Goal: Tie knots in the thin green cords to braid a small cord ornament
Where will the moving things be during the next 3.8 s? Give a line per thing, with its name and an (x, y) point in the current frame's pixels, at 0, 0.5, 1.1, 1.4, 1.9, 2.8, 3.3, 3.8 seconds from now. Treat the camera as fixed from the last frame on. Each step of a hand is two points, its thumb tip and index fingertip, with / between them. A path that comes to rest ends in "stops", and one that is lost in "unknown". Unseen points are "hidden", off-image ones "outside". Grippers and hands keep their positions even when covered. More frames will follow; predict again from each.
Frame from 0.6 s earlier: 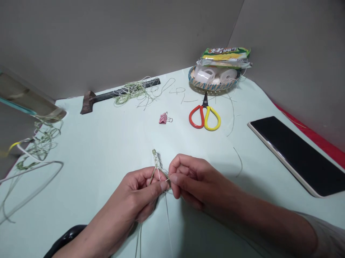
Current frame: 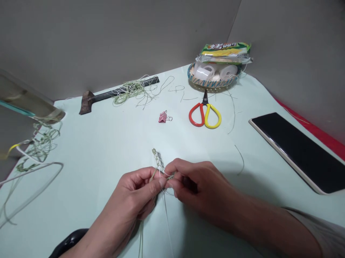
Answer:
left hand: (170, 173)/(161, 193) (168, 175)/(165, 192) (165, 173)/(162, 190) (165, 173)/(162, 188) (168, 175)/(165, 190) (167, 178)/(163, 195) (164, 182)/(162, 203) unknown
right hand: (175, 183)/(165, 184) (175, 182)/(164, 185) (177, 195)/(169, 202) (173, 179)/(161, 180) (176, 183)/(177, 189) (178, 180)/(180, 184) (182, 172)/(182, 177) (179, 184)/(179, 185)

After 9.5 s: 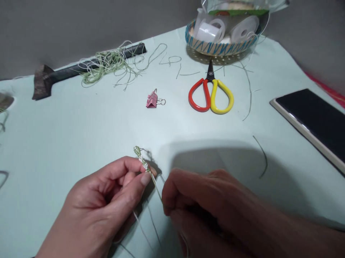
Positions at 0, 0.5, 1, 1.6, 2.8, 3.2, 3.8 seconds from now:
green braided cord ornament: (147, 167) (142, 168) (143, 169) (139, 176) (145, 170) stops
left hand: (151, 175)/(143, 181) (152, 172)/(145, 183) (150, 170)/(151, 188) (148, 169)/(150, 191) (158, 176)/(147, 190) (152, 176)/(146, 168) unknown
right hand: (181, 214)/(180, 227) (175, 199)/(174, 208) (190, 245)/outside (202, 156)/(197, 177) (165, 181)/(159, 193) (160, 191)/(161, 202) (161, 196)/(167, 206)

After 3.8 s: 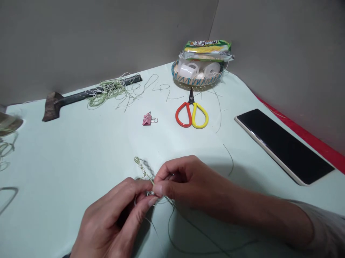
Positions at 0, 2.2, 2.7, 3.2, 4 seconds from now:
green braided cord ornament: (146, 173) (145, 178) (146, 173) (147, 171) (142, 188)
right hand: (156, 192)/(160, 198) (190, 214)/(182, 222) (177, 195)/(169, 206) (178, 219)/(182, 238) outside

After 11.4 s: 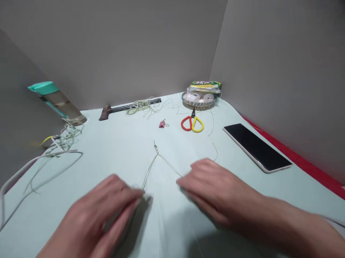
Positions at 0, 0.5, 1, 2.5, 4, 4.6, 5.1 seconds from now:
left hand: (137, 189)/(147, 190) (150, 161)/(149, 166) (147, 162)/(148, 167) (151, 161)/(149, 166) (159, 166)/(158, 156) (137, 168)/(142, 157) (159, 166)/(162, 164)
right hand: (189, 191)/(185, 199) (170, 160)/(173, 164) (176, 160)/(172, 163) (162, 163)/(164, 161) (155, 162)/(157, 168) (157, 164)/(156, 169) (155, 165)/(163, 170)

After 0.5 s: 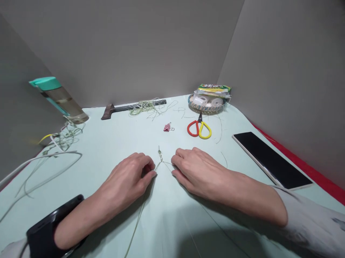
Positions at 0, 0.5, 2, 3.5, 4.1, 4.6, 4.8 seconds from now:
left hand: (154, 169)/(154, 174) (151, 169)/(151, 175) (156, 168)/(153, 174) (166, 178)/(165, 164) (143, 183)/(147, 166) (166, 177)/(168, 174) (167, 175)/(166, 172)
right hand: (176, 169)/(179, 173) (182, 168)/(178, 171) (168, 171)/(169, 169) (162, 172)/(163, 178) (163, 174)/(162, 179) (162, 176)/(171, 183) (165, 178)/(173, 183)

